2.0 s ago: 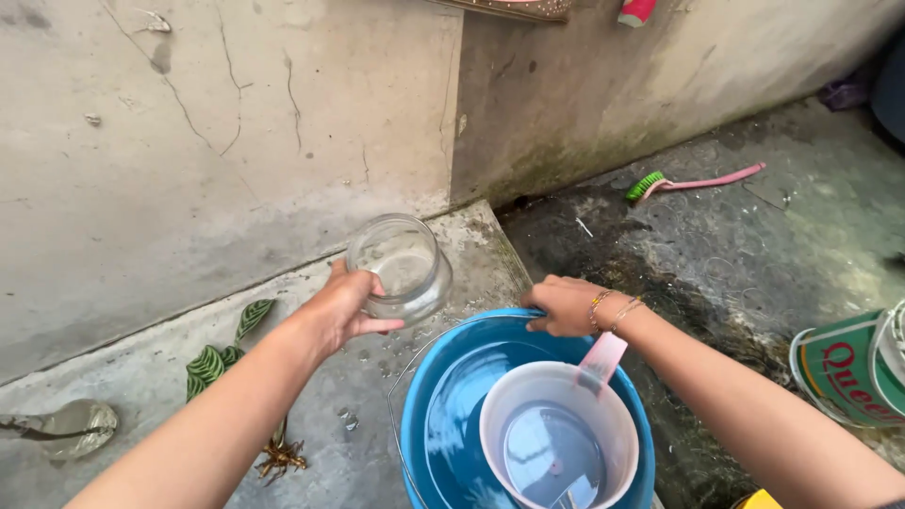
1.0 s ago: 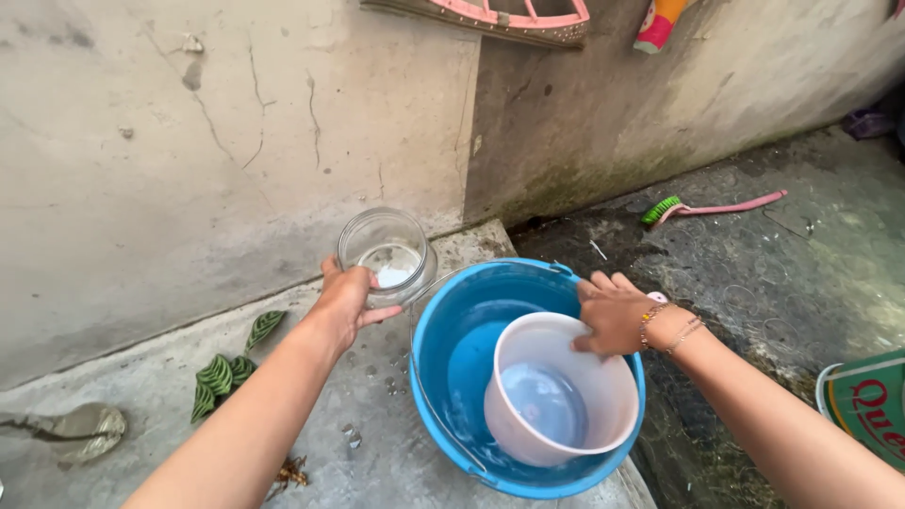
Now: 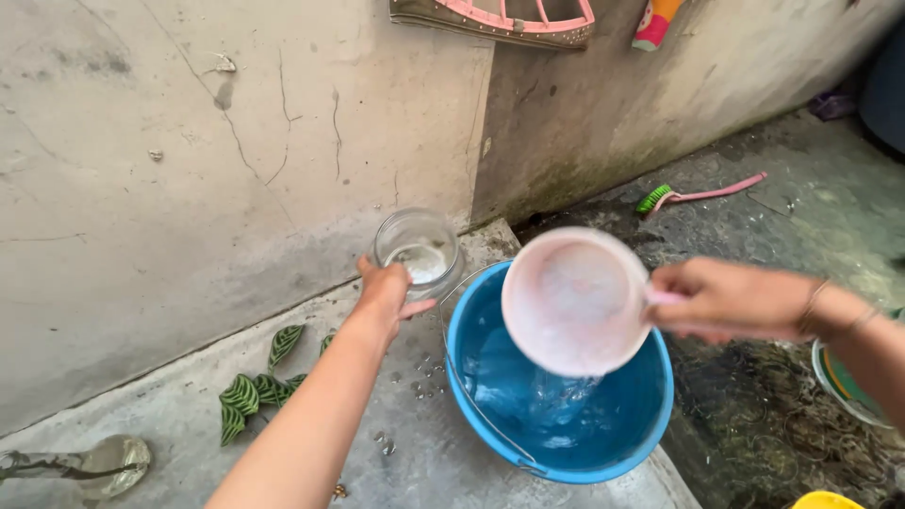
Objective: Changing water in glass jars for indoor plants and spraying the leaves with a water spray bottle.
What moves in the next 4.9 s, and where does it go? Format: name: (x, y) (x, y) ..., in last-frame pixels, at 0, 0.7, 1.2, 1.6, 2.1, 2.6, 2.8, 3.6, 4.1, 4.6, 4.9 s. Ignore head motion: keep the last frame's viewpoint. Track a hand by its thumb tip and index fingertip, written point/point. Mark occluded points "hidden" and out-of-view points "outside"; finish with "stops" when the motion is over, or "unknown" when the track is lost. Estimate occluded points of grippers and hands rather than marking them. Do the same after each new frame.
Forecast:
clear glass jar: (420, 253) (505, 199) (542, 220) (542, 233) (547, 233) (460, 219) (442, 226) (548, 193) (590, 196) (606, 224) (601, 225)
pink plastic water dipper: (577, 303) (640, 140) (617, 118) (627, 120) (614, 138) (582, 205) (560, 274) (539, 329) stops
left hand: (405, 279)/(366, 252) (486, 205)/(462, 201) (525, 213)/(507, 213) (527, 222)/(503, 224) (529, 227)/(526, 232) (453, 229)/(444, 231) (432, 236)/(420, 237) (518, 204)/(534, 214) (566, 196)/(564, 213) (551, 207)/(546, 224) (548, 208)/(544, 221)
right hand: (639, 317)/(654, 325) (681, 176)/(682, 196) (642, 162)/(665, 154) (649, 168)/(674, 154) (659, 176)/(662, 183) (661, 201)/(668, 227) (644, 244)/(650, 263) (569, 257)/(595, 145) (597, 238)/(634, 138) (606, 258)/(626, 175) (603, 257)/(616, 175)

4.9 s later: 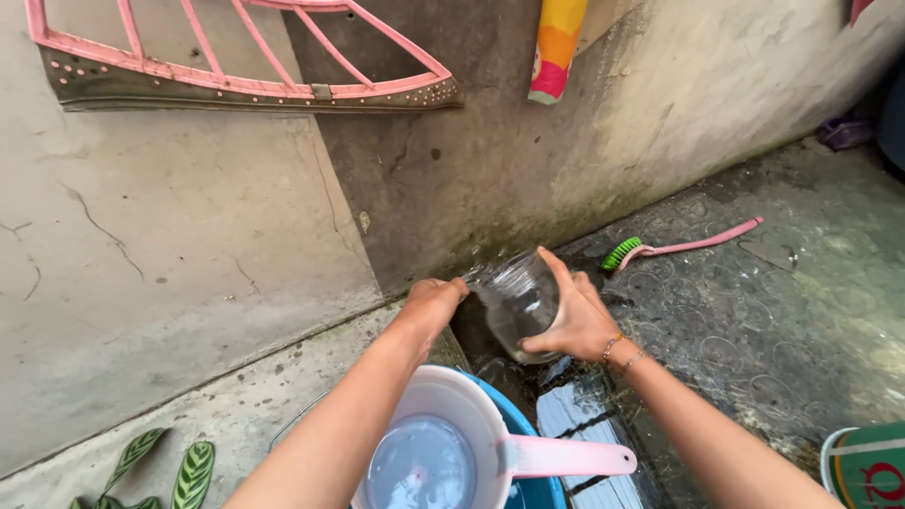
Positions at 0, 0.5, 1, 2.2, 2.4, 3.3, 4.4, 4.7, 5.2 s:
clear glass jar: (523, 307) (530, 294) (520, 285) (534, 277) (523, 282) (362, 290) (112, 431) (84, 488) outside
left hand: (463, 282)/(464, 294) (441, 289)/(443, 300) (434, 295)/(428, 301) (438, 307)/(430, 317) (440, 306)/(430, 316) (368, 324)/(327, 236) (140, 478)/(112, 432) outside/(100, 473) outside
right hand: (525, 348)/(544, 244) (530, 332)/(539, 240) (522, 331)/(521, 243) (533, 273)/(498, 253) (545, 298)/(494, 248) (381, 349)/(375, 199) (278, 433)/(269, 289) (285, 480)/(249, 346) (403, 429)/(420, 365)

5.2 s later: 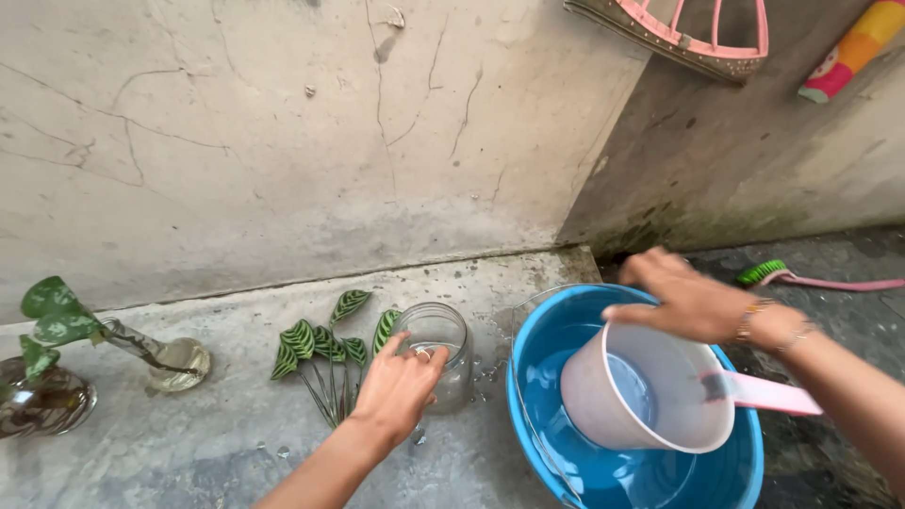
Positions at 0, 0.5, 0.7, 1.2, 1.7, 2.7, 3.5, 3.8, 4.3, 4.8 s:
pink plastic water dipper: (651, 387) (655, 383) (648, 382) (608, 362) (613, 372) (506, 224) (488, 258) (487, 256) (489, 249) (483, 248)
left hand: (427, 400)/(434, 359) (429, 388)/(450, 362) (469, 395)/(457, 353) (483, 394)/(465, 348) (458, 393)/(449, 358) (426, 339)/(422, 338) (431, 335)/(424, 337) (435, 339)/(430, 343) stops
right hand: (616, 326)/(621, 288) (702, 385)/(716, 383) (698, 372)/(706, 366) (666, 431)/(663, 383) (668, 398)/(677, 411) (556, 263)/(572, 269) (538, 293)/(570, 283) (536, 294)/(566, 278) (538, 291)/(571, 272) (536, 292)/(566, 269)

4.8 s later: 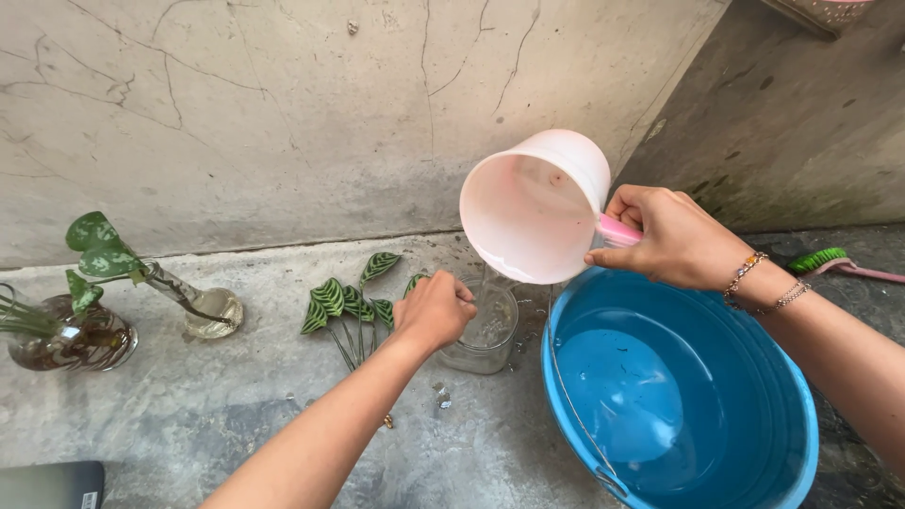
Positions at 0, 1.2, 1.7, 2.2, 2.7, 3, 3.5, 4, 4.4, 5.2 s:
pink plastic water dipper: (534, 208) (534, 203) (623, 173) (689, 287) (642, 371) (635, 377) stops
striped-leaf plant cutting: (341, 322) (341, 322) (341, 322) (341, 322) (341, 322) (341, 322) (341, 322) (341, 322) (341, 322) (365, 333)
left hand: (471, 311)/(464, 302) (461, 311)/(462, 301) (531, 273)/(517, 276) (569, 299)/(564, 300) (534, 301)/(524, 299) (476, 297)/(456, 283) (459, 298)/(440, 297) (461, 304)/(444, 299) (434, 294)/(413, 296) (368, 352)/(353, 355)
right hand: (586, 260)/(619, 238) (584, 256)/(619, 233) (689, 192)/(684, 230) (758, 286)/(766, 308) (696, 350)/(734, 351) (613, 235)/(613, 235) (521, 286)/(536, 294) (523, 302)/(532, 297) (512, 279)/(521, 278) (382, 357)/(394, 344)

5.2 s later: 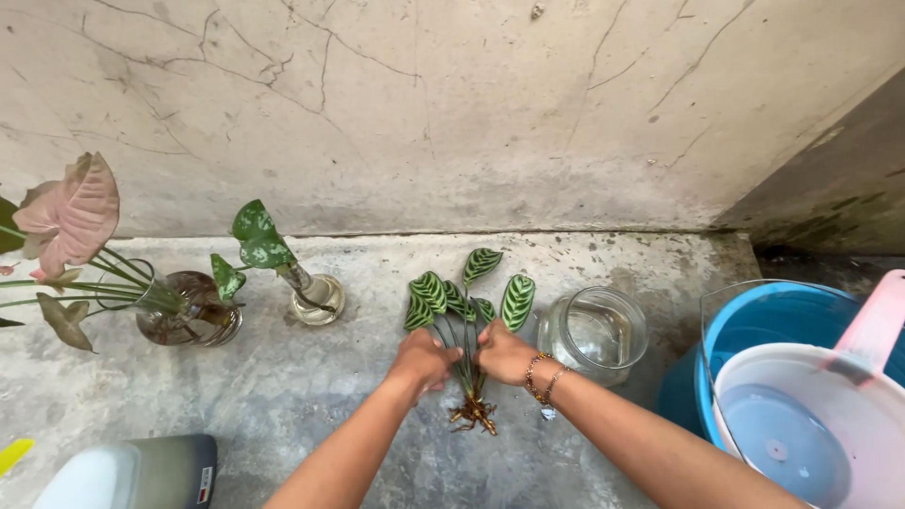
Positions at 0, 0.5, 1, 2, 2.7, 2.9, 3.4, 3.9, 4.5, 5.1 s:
striped-leaf plant cutting: (452, 328) (479, 301) (602, 232) (609, 269) (610, 268) (610, 270) (607, 267) (606, 264) (605, 269) (616, 260)
striped-leaf plant cutting: (493, 317) (493, 317) (493, 317) (493, 317) (493, 317) (493, 317) (493, 317) (493, 317) (493, 317) (520, 327)
left hand: (461, 350)/(443, 351) (470, 314)/(470, 311) (588, 273)/(589, 258) (579, 297)/(576, 294) (590, 270)/(578, 278) (587, 283)/(575, 281) (585, 286)/(580, 286) (583, 286)/(577, 285) (585, 290)/(575, 290) (517, 316)/(500, 314)
right hand: (470, 355)/(481, 342) (477, 309)/(482, 312) (622, 221)/(619, 232) (617, 287)/(626, 295) (624, 296)/(640, 299) (628, 294)/(643, 296) (637, 274)/(632, 253) (608, 315)/(608, 280) (596, 307)/(602, 282) (545, 284)/(559, 280)

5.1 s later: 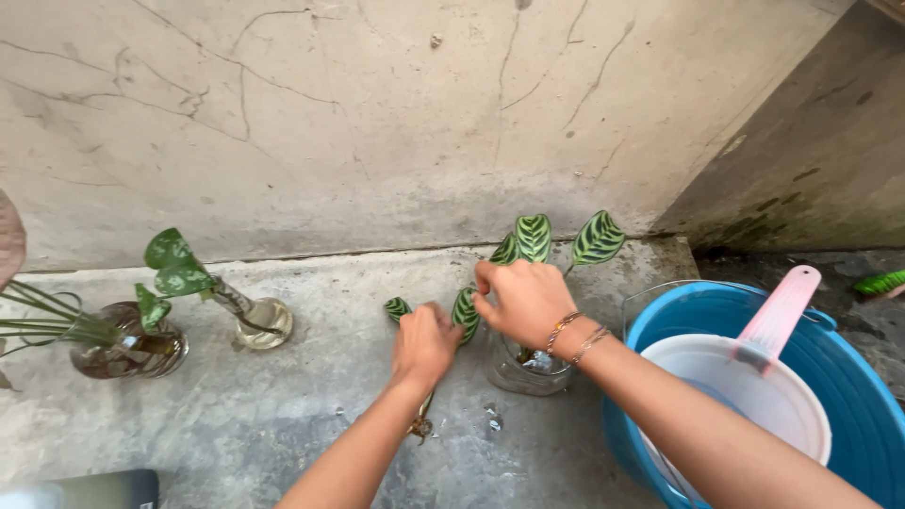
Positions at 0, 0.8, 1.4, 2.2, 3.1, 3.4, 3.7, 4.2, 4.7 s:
striped-leaf plant cutting: (431, 344) (427, 330) (453, 279) (406, 246) (688, 119) (780, 103) (813, 124) (818, 140) (831, 157)
left hand: (461, 329)/(445, 328) (425, 351)/(415, 354) (452, 307)/(450, 309) (430, 290)/(408, 284) (691, 184)/(660, 176) (797, 166)/(764, 160) (825, 181)/(801, 174) (789, 208)/(768, 200) (782, 226)/(765, 213)
right hand: (476, 298)/(490, 293) (469, 313)/(481, 308) (485, 318)/(473, 304) (521, 328)/(524, 321) (690, 209)/(681, 214) (780, 200)/(760, 203) (799, 215)/(792, 219) (810, 237)/(835, 249) (798, 269)/(800, 264)

